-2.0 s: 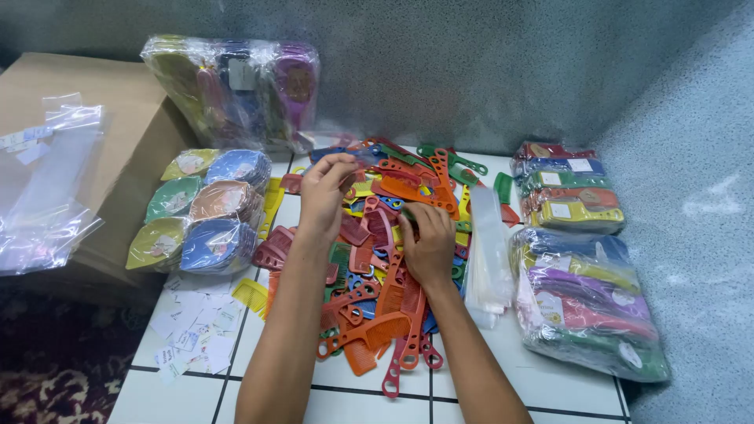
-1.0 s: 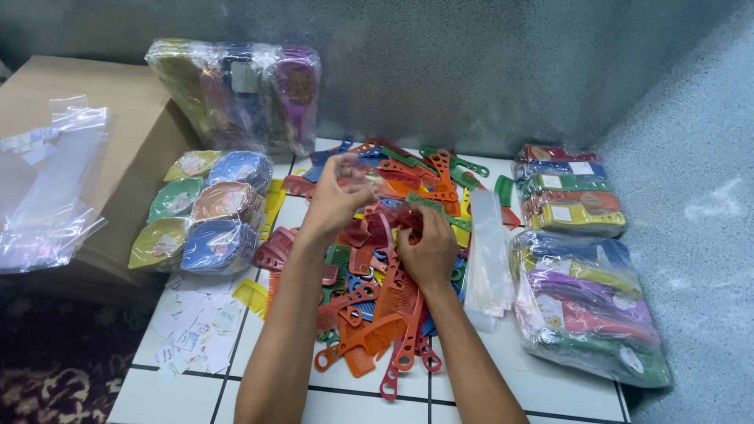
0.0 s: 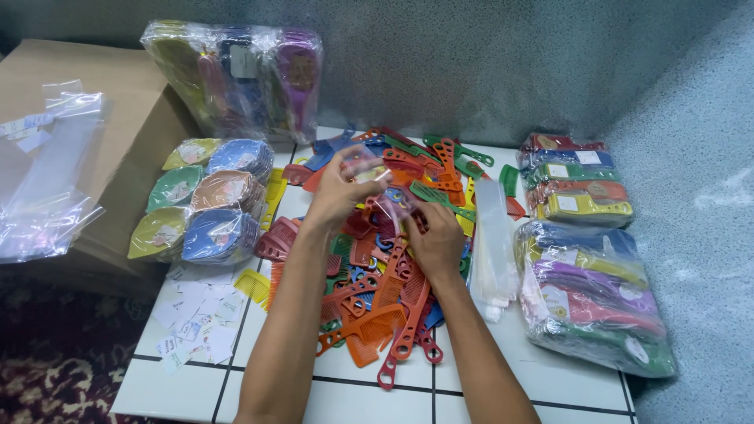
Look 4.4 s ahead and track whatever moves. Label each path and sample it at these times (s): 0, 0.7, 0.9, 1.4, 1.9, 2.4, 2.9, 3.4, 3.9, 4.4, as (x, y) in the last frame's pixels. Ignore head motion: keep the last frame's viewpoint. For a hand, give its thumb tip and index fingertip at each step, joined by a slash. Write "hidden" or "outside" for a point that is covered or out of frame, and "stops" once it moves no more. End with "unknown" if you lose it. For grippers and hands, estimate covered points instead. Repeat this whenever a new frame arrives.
clear plastic sleeve: (379, 186) (357, 171) (350, 171) (338, 164) (348, 170) (340, 159) (331, 162) (357, 166) (363, 168) (382, 169)
left hand: (386, 189)/(362, 148) (375, 170)/(359, 151) (392, 185)/(375, 157) (389, 180)/(386, 173) (404, 187)/(391, 171) (377, 160)/(370, 153) (366, 152)/(364, 156) (395, 166)/(388, 170) (400, 171)/(392, 170) (423, 187)/(400, 176)
right hand: (406, 215)/(413, 205) (421, 219)/(437, 199) (426, 214)/(434, 202) (423, 206)/(420, 195) (406, 216)/(403, 196) (407, 206)/(420, 184) (418, 208)/(409, 211) (417, 209)/(407, 218) (429, 213)/(426, 198) (433, 208)/(432, 193)

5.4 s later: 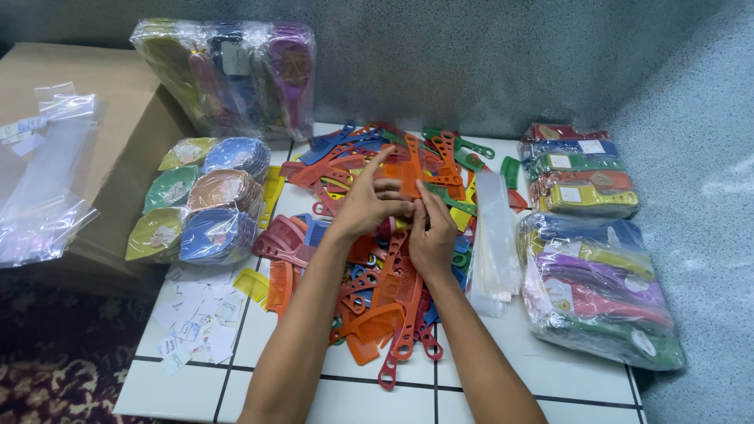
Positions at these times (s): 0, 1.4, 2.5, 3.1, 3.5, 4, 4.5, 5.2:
orange plastic comb: (408, 172) (434, 152) (430, 167) (429, 166) (420, 173) (437, 164) (425, 173) (393, 133)
clear plastic sleeve: (405, 167) (439, 145) (432, 165) (432, 164) (422, 170) (437, 162) (425, 171) (393, 129)
left hand: (415, 208)/(394, 150) (411, 188)/(419, 149) (403, 184)/(401, 147) (401, 189)/(402, 157) (405, 182)/(401, 158) (402, 184)/(398, 161) (415, 176)/(411, 169) (386, 167)/(385, 162)
right hand: (421, 200)/(417, 177) (409, 206)/(416, 178) (414, 206)/(423, 177) (409, 210)/(414, 183) (409, 211)/(413, 183) (407, 213)/(409, 187) (411, 207)/(412, 194) (405, 211)/(405, 188)

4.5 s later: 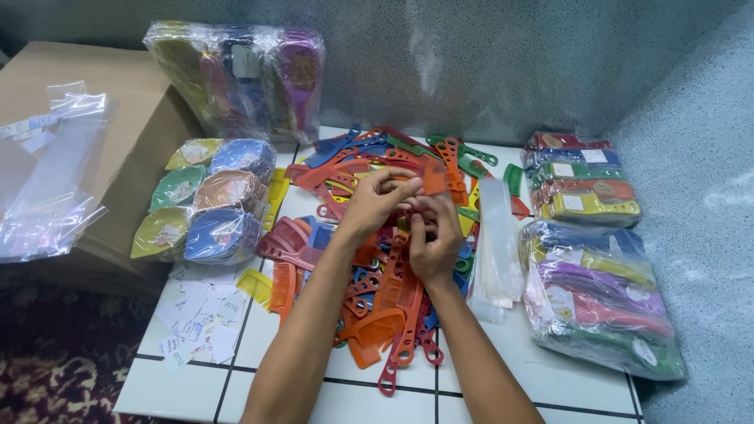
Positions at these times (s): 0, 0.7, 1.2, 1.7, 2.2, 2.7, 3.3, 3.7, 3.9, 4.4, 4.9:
orange plastic comb: (434, 178) (402, 137) (263, 123) (233, 154) (228, 160) stops
clear plastic sleeve: (434, 175) (402, 134) (263, 123) (233, 154) (228, 160) stops
clear plastic sleeve: hidden hidden hidden hidden hidden hidden (483, 201) (498, 210) (494, 214) (499, 217) (513, 214)
left hand: (422, 181)/(417, 174) (392, 172)/(391, 166) (304, 149)/(301, 152) (288, 154)/(266, 164) (313, 155)/(294, 167) (418, 218)/(412, 194) (409, 241)/(419, 204) (427, 276)/(417, 240) (427, 289)/(413, 251) (433, 297)/(417, 259) (435, 291)/(423, 252)
right hand: (416, 212)/(417, 198) (410, 215)/(411, 193) (415, 213)/(412, 195) (404, 218)/(404, 202) (411, 219)/(411, 200) (466, 209)/(467, 192) (473, 218)/(481, 187) (470, 216)/(470, 201) (467, 222)/(468, 205) (467, 221)/(470, 210) (479, 228)/(492, 196)

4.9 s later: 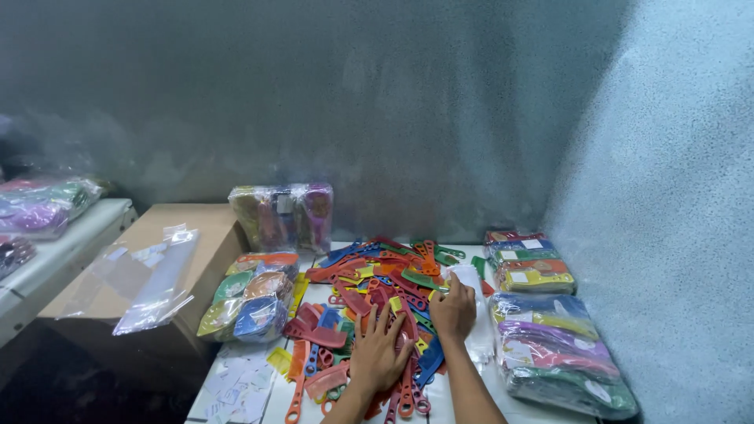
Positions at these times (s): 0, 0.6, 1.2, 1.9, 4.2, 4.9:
clear plastic sleeve: (465, 285) (464, 284) (455, 284) (398, 335) (394, 351) (397, 356)
left hand: (414, 339)/(405, 313) (412, 334)/(403, 308) (405, 333)/(397, 308) (387, 313)/(390, 311) (399, 369)/(394, 341) (399, 371)/(396, 348)
right hand: (444, 296)/(451, 273) (442, 293)/(449, 275) (445, 282)/(442, 278) (402, 361)/(404, 342) unknown

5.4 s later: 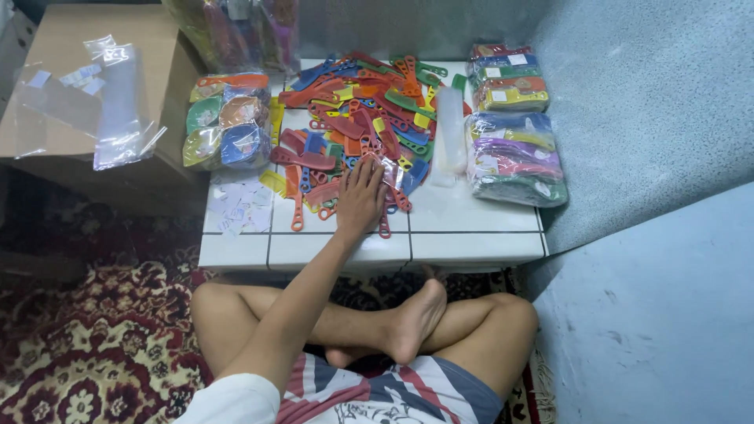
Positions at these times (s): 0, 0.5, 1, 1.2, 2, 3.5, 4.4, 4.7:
clear plastic sleeve: (385, 172) (389, 173) (385, 169) (384, 167) (384, 168) (383, 172) (399, 178) (400, 180)
left hand: (387, 186)/(383, 168) (386, 185)/(382, 166) (382, 182)/(375, 158) (382, 179)/(375, 157) (381, 179)/(372, 156) (351, 170)/(353, 164) (345, 168)/(348, 166) (346, 170)/(343, 160)
right hand: outside (390, 187)/(394, 165) (393, 184)/(397, 166) (394, 183)/(400, 165) (391, 186)/(398, 168) (413, 183)/(411, 174) (424, 174)/(425, 175) (422, 176)/(421, 175)

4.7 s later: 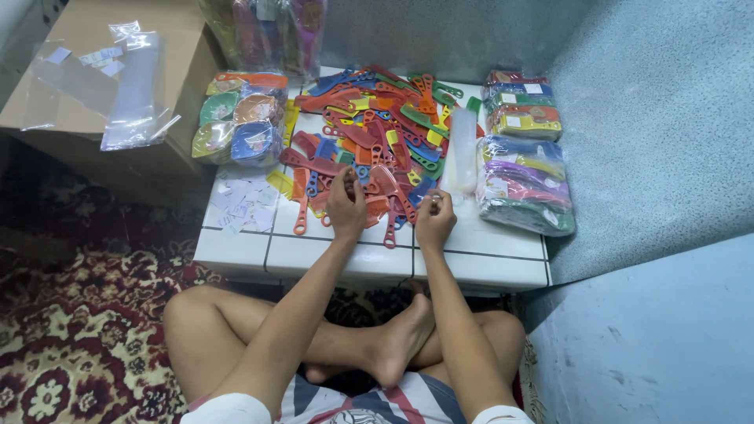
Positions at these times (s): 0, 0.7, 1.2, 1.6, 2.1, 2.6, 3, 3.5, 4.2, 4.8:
clear plastic sleeve: (406, 196) (399, 196) (383, 190) (376, 187) (367, 194) (355, 199) (358, 196) (358, 197) (357, 205) (357, 203)
red plastic comb: (392, 190) (392, 190) (392, 190) (392, 185) (409, 190) (446, 184) (441, 200) stops
left hand: (354, 180)/(352, 170) (391, 196)/(382, 191) (365, 187)/(362, 182) (363, 188)/(354, 174) (366, 185)/(360, 171) (384, 205)/(376, 194) (392, 207)/(381, 190) stops
right hand: (429, 193)/(428, 192) (424, 192)/(418, 200) (385, 207)/(392, 198) (405, 201)/(405, 189) (421, 196)/(419, 188) (432, 195)/(441, 194) (421, 202)/(434, 197) (418, 207)/(423, 198) (418, 208)/(421, 202) (419, 204)/(428, 199)

